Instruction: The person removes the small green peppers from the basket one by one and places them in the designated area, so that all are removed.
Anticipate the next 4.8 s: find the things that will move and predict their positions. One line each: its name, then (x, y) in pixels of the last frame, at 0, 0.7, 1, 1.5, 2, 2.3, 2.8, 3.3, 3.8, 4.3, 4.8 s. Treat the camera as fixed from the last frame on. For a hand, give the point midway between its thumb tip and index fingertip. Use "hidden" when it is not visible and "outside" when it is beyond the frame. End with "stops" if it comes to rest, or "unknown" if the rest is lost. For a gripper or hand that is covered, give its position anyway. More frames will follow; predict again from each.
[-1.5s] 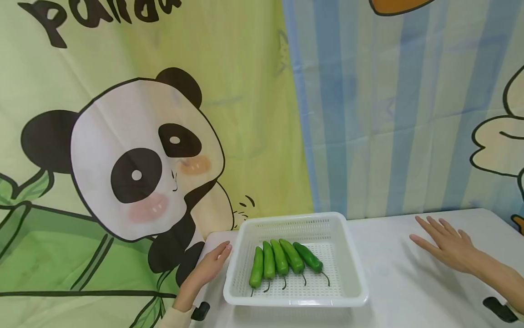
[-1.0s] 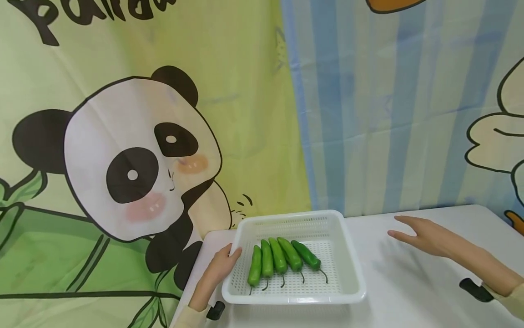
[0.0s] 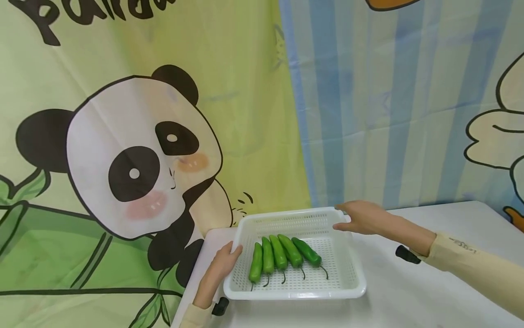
dark green pepper: (307, 251) (307, 251) (307, 251) (309, 252) (310, 251) (308, 248) (306, 243) (310, 236) (318, 230) (335, 226) (352, 224)
right hand: (333, 221) (308, 242) (303, 247) (303, 251) (305, 250) (305, 249) (304, 245) (307, 238) (315, 230) (332, 226) (350, 226)

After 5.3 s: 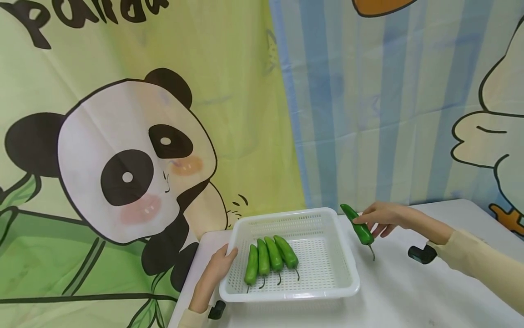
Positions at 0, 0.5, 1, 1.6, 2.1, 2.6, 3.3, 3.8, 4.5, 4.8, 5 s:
dark green pepper: (359, 225) (368, 230) (372, 239) (374, 244) (371, 246) stops
right hand: (357, 225) (368, 228) (373, 238) (374, 244) (369, 242) (368, 240) (363, 229) (355, 225) (338, 216) (331, 217) (325, 218)

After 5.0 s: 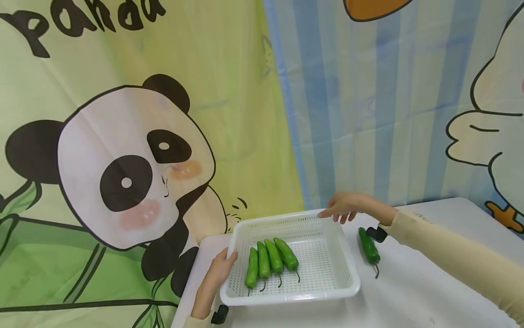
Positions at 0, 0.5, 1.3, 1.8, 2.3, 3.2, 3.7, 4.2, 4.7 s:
green pepper: (287, 254) (287, 254) (287, 254) (287, 254) (286, 254) (288, 254) (289, 249) (292, 245) (297, 241)
right hand: (323, 219) (308, 226) (293, 236) (286, 247) (284, 253) (285, 253) (288, 250) (289, 247) (292, 241)

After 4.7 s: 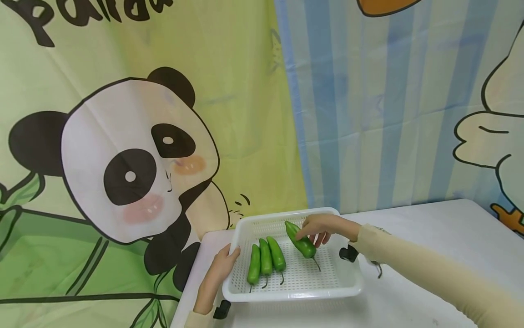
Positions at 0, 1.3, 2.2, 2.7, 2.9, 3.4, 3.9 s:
green pepper: (300, 240) (342, 229) (384, 232) (391, 245) (388, 244) stops
right hand: (296, 239) (338, 228) (385, 229) (390, 243) (388, 243) (387, 243) (390, 239)

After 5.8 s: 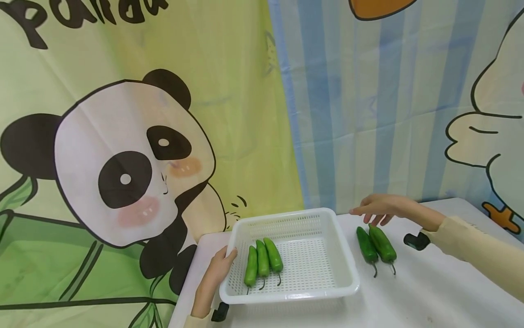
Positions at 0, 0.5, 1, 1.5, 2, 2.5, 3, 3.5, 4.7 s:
right hand: (354, 216) (336, 221) (317, 225) (296, 229) (281, 247) (274, 253) (271, 256) (272, 255) (278, 253)

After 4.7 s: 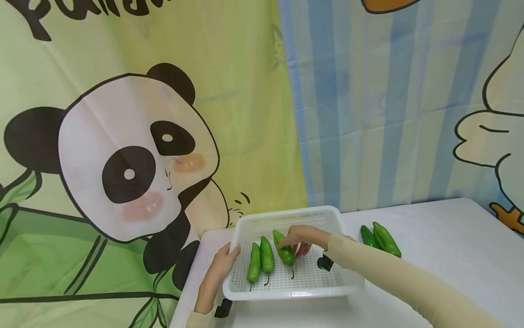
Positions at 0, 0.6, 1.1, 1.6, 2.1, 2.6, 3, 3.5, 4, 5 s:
green pepper: (284, 248) (289, 251) (297, 250) (312, 247) (331, 244) (355, 242) (374, 241) (390, 237) (403, 234) (404, 243)
right hand: (281, 251) (285, 252) (294, 252) (309, 248) (328, 244) (352, 243) (373, 242) (390, 237) (403, 233) (404, 241)

